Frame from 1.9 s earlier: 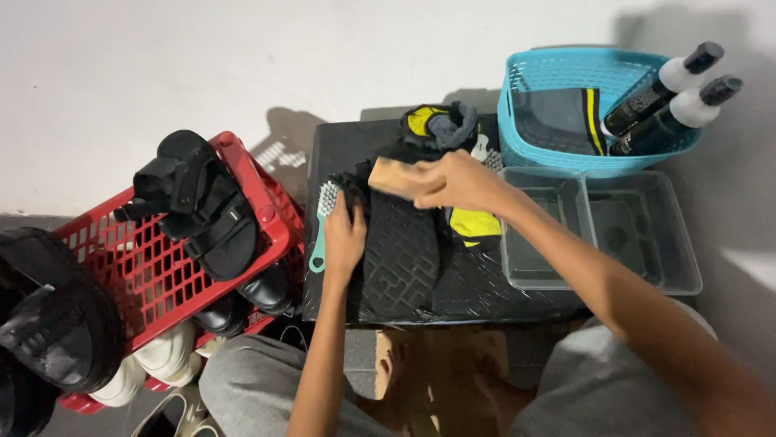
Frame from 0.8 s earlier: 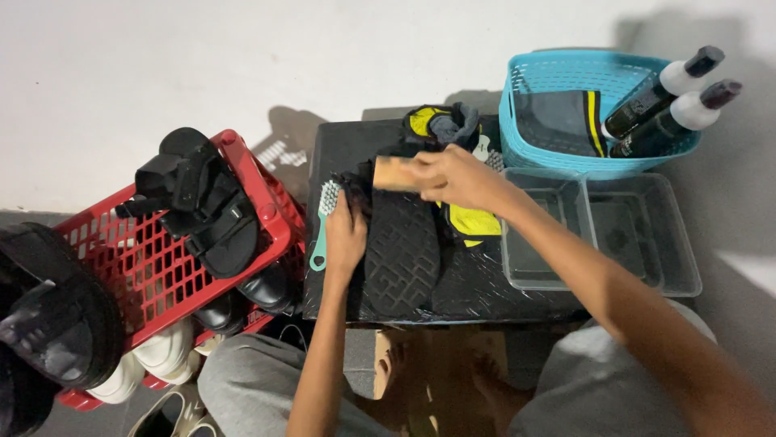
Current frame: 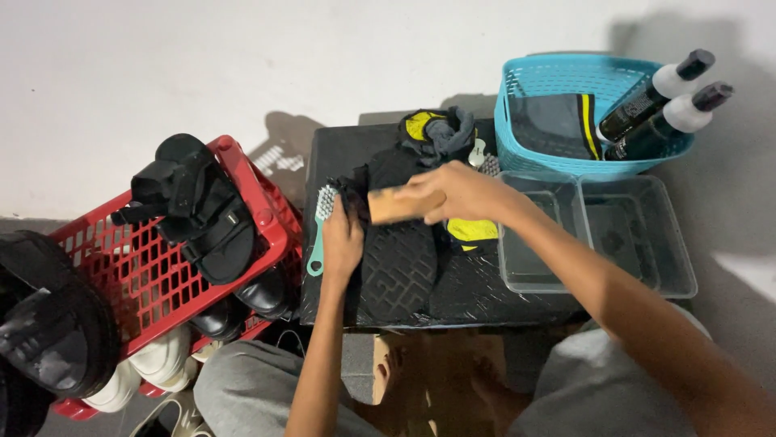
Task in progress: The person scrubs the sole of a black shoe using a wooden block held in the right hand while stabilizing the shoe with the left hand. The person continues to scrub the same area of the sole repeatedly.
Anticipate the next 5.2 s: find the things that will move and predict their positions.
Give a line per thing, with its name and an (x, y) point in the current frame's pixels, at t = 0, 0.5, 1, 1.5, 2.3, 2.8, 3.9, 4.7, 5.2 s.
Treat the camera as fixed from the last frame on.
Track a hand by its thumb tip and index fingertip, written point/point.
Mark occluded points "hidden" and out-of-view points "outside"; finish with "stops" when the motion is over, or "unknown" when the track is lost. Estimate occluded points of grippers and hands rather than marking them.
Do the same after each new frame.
wooden scrub brush: (404, 204) (404, 192) (397, 213) (409, 176) (404, 195) (403, 177) (389, 197) (395, 196) (386, 193)
left hand: (349, 211)/(349, 199) (348, 211)/(339, 193) (349, 210)/(350, 199) (349, 209)/(352, 201) (348, 208)/(355, 208) (351, 210)/(343, 194) (351, 213)/(343, 195) (350, 213)/(342, 198) (344, 198)/(320, 168)
right hand: (422, 223)/(399, 192) (421, 214)/(398, 177) (415, 230)/(389, 202) (423, 219)/(402, 198) (421, 219)/(398, 198) (433, 200)/(417, 176) (396, 216)/(379, 197) (405, 211)/(387, 197) (394, 213)/(379, 198)

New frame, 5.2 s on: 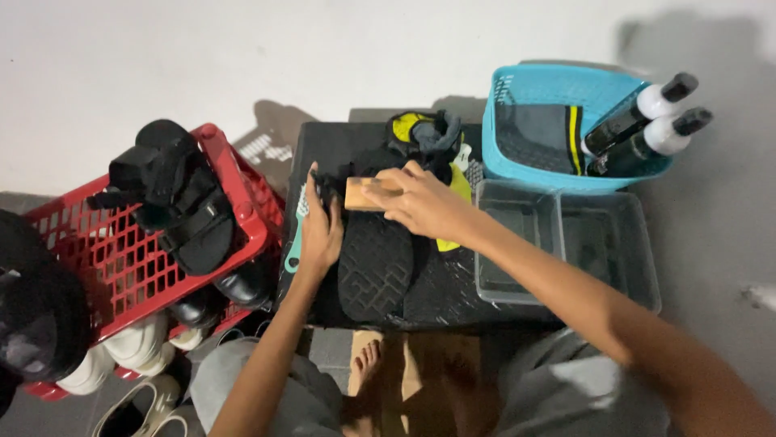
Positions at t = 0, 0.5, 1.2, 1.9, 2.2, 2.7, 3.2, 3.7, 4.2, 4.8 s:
wooden scrub brush: (377, 194) (377, 192) (380, 193) (379, 189) (381, 182) (377, 193) (371, 186) (382, 170) (367, 175) (364, 176)
right hand: (385, 215)/(370, 199) (389, 214)/(372, 200) (390, 215)/(379, 186) (399, 207)/(378, 175) (404, 201)/(364, 174) (403, 210)/(365, 185) (368, 207)/(356, 181) (377, 186)/(381, 163) (355, 199)/(358, 177) (350, 193)/(365, 182)

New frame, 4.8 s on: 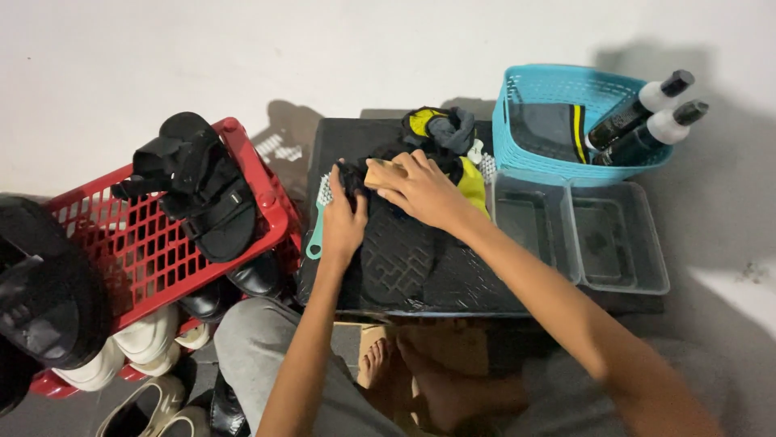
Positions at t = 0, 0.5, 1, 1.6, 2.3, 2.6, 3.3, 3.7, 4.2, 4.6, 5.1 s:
left hand: (359, 196)/(336, 166) (354, 197)/(338, 170) (353, 193)/(336, 163) (358, 191)/(349, 148) (352, 193)/(347, 161) (355, 193)/(348, 161) (359, 187)/(352, 151) (360, 187)/(352, 152) (358, 187)/(351, 151) (352, 190)/(349, 157) (351, 196)/(350, 161)
right hand: (375, 193)/(388, 183) (380, 197)/(397, 190) (379, 200)/(374, 191) (372, 208)/(379, 187) (378, 201)/(380, 179) (382, 203)/(388, 187) (377, 171)/(400, 158) (386, 201)/(385, 175) (379, 206)/(391, 192) (371, 185)/(391, 184) (381, 177)/(397, 167)

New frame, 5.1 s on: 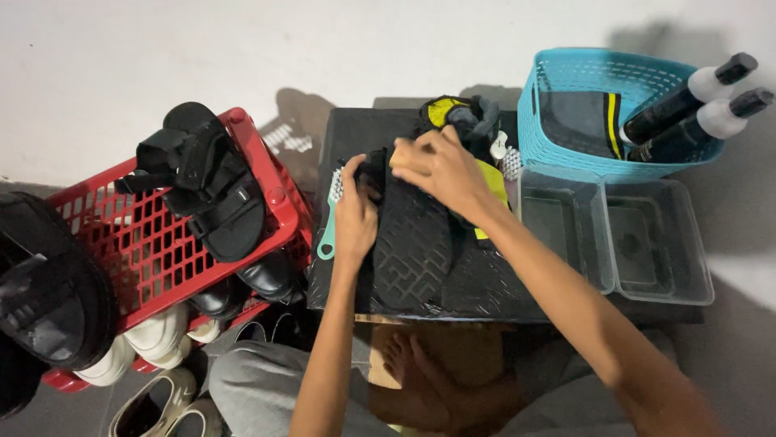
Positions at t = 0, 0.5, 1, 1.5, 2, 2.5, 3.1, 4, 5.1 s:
wooden scrub brush: (411, 160) (403, 177) (402, 191) (409, 173) (407, 171) (407, 172) (412, 172) (409, 178) (408, 166)
left hand: (361, 193)/(361, 156) (364, 180)/(358, 156) (365, 176)/(356, 152) (365, 175)/(359, 152) (362, 175)/(358, 153) (370, 178)/(358, 152) (369, 175)/(358, 147) (370, 183)/(360, 149) (374, 184)/(364, 151)
right hand: (394, 173)/(411, 162) (389, 196)/(405, 176) (387, 191)/(408, 186) (391, 197)/(411, 173) (387, 169)/(416, 171) (393, 194)/(400, 173) (396, 171)/(403, 156) (394, 201)/(397, 167) (397, 185)/(391, 152)

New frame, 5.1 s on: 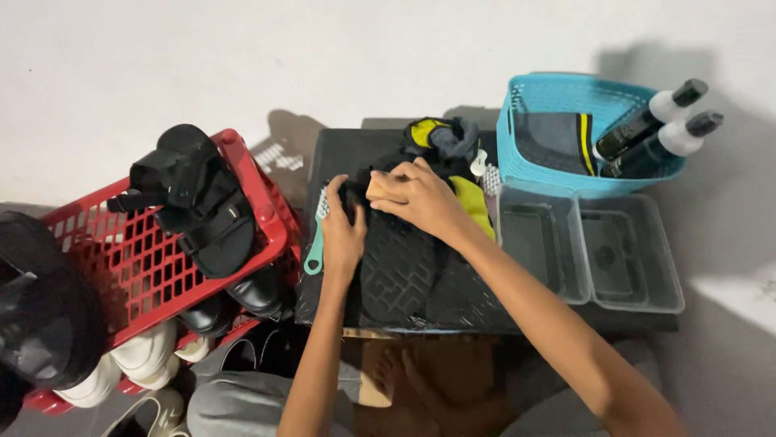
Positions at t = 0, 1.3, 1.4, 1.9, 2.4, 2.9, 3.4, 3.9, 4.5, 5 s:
wooden scrub brush: (388, 188) (394, 193) (400, 178) (404, 176) (398, 173) (402, 177) (396, 176) (399, 184) (398, 189) (399, 200)
right hand: (377, 206)/(371, 175) (384, 199)/(389, 184) (384, 194)/(396, 178) (388, 194)/(402, 174) (381, 175)/(386, 163) (389, 150)/(383, 158) (383, 192)/(385, 161) (386, 199)/(383, 167) (386, 201)/(381, 176) (388, 210)/(396, 194)

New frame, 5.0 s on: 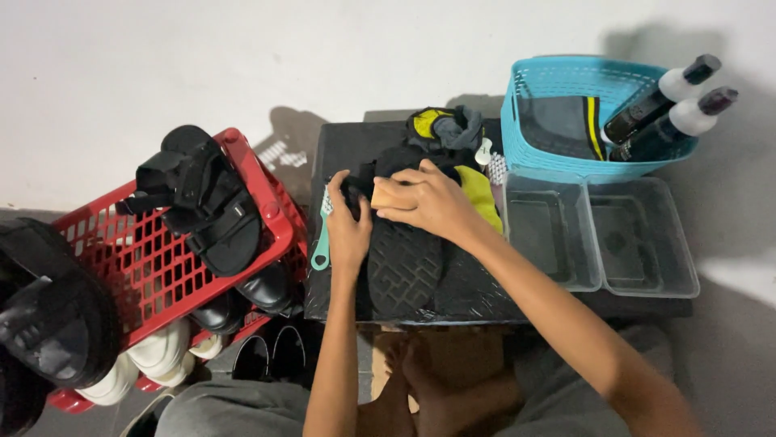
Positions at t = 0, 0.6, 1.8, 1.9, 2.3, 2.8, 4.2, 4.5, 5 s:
wooden scrub brush: (393, 195) (391, 189) (393, 192) (388, 194) (393, 182) (394, 190) (406, 178) (405, 200) (408, 180)
left hand: (361, 199)/(345, 170) (359, 205)/(345, 173) (352, 205)/(341, 194) (351, 207)/(341, 196) (349, 207)/(339, 194) (349, 215)/(356, 190) (358, 209)/(356, 192) (360, 209)/(357, 191) (363, 209)/(362, 188)
right hand: (382, 206)/(390, 190) (376, 207)/(392, 186) (380, 210)/(395, 193) (372, 214)/(389, 194) (376, 198)/(393, 182) (382, 201)/(400, 186) (387, 195)/(397, 171) (393, 217)/(390, 186) (394, 197)/(398, 166)

